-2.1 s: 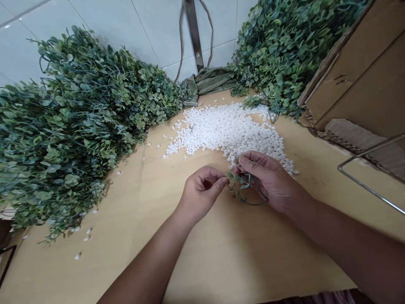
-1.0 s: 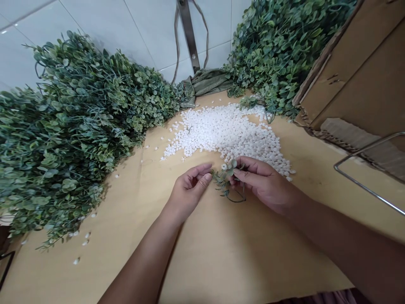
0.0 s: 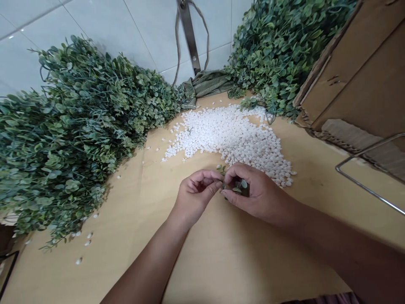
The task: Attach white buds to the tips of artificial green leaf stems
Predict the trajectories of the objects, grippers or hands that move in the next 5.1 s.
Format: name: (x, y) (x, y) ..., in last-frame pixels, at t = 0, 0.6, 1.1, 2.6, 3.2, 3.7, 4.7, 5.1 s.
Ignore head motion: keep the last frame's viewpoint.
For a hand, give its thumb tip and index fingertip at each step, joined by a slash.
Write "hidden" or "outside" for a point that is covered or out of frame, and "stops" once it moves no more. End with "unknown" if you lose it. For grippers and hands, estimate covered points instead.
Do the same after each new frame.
green leaf sprig: (233, 183) (232, 188) (233, 193) (241, 184) stops
small white bud: hidden hidden (185, 154) (224, 173) (226, 175) stops
left hand: (228, 184)/(224, 181) (205, 167)/(205, 166) (186, 157)/(190, 154) (227, 175)/(224, 172) (232, 177)/(226, 174) stops
right hand: (226, 190)/(228, 189) (226, 190)/(228, 198) (227, 191)/(235, 199) (231, 181)/(233, 189) (232, 180)/(235, 189) (230, 182)/(236, 191) stops

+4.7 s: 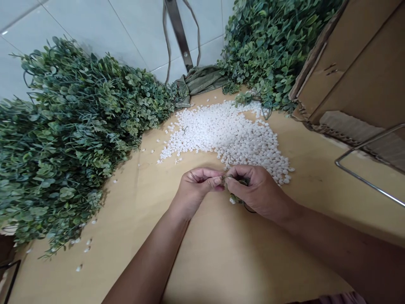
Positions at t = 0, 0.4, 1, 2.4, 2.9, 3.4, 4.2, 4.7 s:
green leaf sprig: (235, 186) (236, 184) (233, 182) hidden hidden (197, 178) hidden hidden
green leaf sprig: hidden hidden hidden hidden hidden (197, 178) (247, 237) (258, 250)
left hand: (226, 180)/(220, 177) (227, 179)/(220, 177) (226, 176)/(221, 174) (173, 135)/(175, 132) (154, 106)/(155, 102) (188, 189)/(185, 178) (217, 244)/(211, 221) (250, 243)/(244, 224)

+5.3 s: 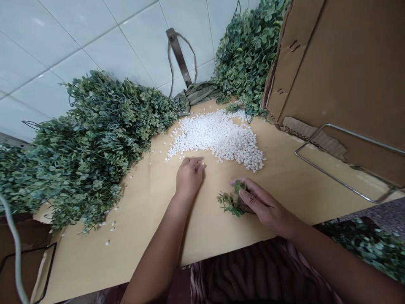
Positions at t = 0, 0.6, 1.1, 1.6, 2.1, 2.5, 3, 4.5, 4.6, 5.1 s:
small white bud: (202, 163) (217, 191) (223, 190) (223, 190) (224, 187) (226, 185) (233, 179) (231, 191) (231, 191) (231, 185)
small white bud: hidden hidden hidden hidden hidden hidden hidden (219, 162) (221, 171) (221, 184)
left hand: (203, 166)/(204, 162) (221, 190)/(216, 190) (225, 192)/(222, 188) (224, 191)/(220, 188) (226, 192)/(221, 189) (223, 192)/(219, 184) (222, 199)/(227, 198) (218, 165)/(219, 166) (221, 171)/(219, 172) (222, 199)/(223, 196)
right hand: (239, 190)/(231, 191) (231, 192)/(233, 195) (230, 191)/(230, 193) (228, 192)/(228, 196) (227, 193)/(227, 196) (228, 187)/(229, 189) (241, 180)/(239, 178) (240, 205)/(235, 206) (241, 204)/(236, 205) (237, 202)/(240, 197)

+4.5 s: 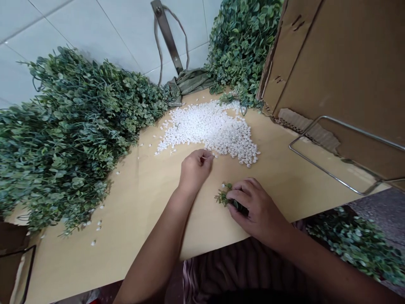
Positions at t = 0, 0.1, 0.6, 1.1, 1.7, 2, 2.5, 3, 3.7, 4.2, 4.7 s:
small white bud: (223, 186) (224, 186) (223, 180) (224, 182) (216, 184) (215, 181) (213, 186) stops
small white bud: (212, 156) (213, 166) (213, 179) (213, 194) (211, 199) (213, 197) stops
left hand: (211, 159)/(212, 160) (214, 166)/(212, 166) (215, 195)/(216, 191) (215, 196)/(217, 189) (214, 199)/(210, 195) (216, 199)/(212, 194) (217, 200)/(213, 195) stops
right hand: (233, 201)/(227, 201) (234, 200)/(229, 201) (230, 198)/(233, 192) (228, 202)/(227, 203) (226, 197)/(225, 204) (224, 197)/(222, 203) (227, 197)/(224, 202) stops

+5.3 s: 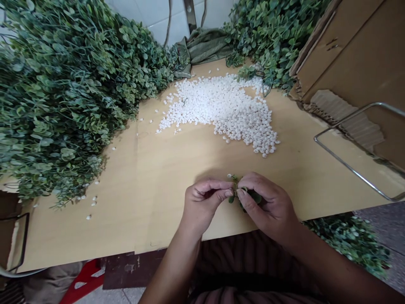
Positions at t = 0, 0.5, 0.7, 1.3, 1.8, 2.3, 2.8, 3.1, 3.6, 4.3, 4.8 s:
green leaf sprig: (240, 191) (240, 193) (239, 193) (238, 194) (239, 197) (240, 197) (241, 194) (248, 190) (248, 197) (261, 193) (260, 194)
small white bud: hidden hidden hidden (231, 188) (232, 189) (232, 189) (234, 185) (256, 175) hidden hidden hidden
left hand: (236, 191)/(231, 188) (235, 190)/(234, 188) (234, 187)/(232, 186) (237, 190)/(235, 189) (238, 191)/(234, 193) (237, 191)/(234, 189) (232, 187)/(235, 183) (230, 192)/(237, 184) (226, 190)/(234, 190) (227, 147)/(231, 144) (215, 144)/(218, 145)
right hand: (240, 193)/(237, 199) (240, 193)/(236, 197) (239, 193)/(234, 197) (241, 192)/(237, 196) (240, 194)/(237, 200) (241, 193)/(239, 199) (241, 189)/(238, 193) (259, 179)/(253, 181) (243, 196)/(241, 198) (251, 187)/(247, 191) (249, 189)/(247, 192)

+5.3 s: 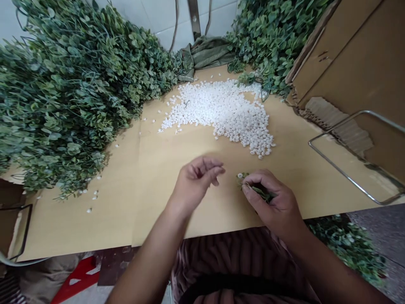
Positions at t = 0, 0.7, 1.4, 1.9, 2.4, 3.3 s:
green leaf sprig: (256, 187) (239, 186) (238, 187) (241, 188) stops
small white bud: (223, 169) (224, 188) (223, 184) (226, 185) stops
left hand: (217, 163)/(219, 163) (228, 190)/(225, 186) (229, 188)/(224, 180) (230, 188)/(226, 182) stops
right hand: (245, 187)/(243, 189) (233, 187)/(230, 187) (233, 189)/(231, 188) (232, 188)/(232, 190) (235, 189)/(237, 193) (235, 189)/(237, 193)

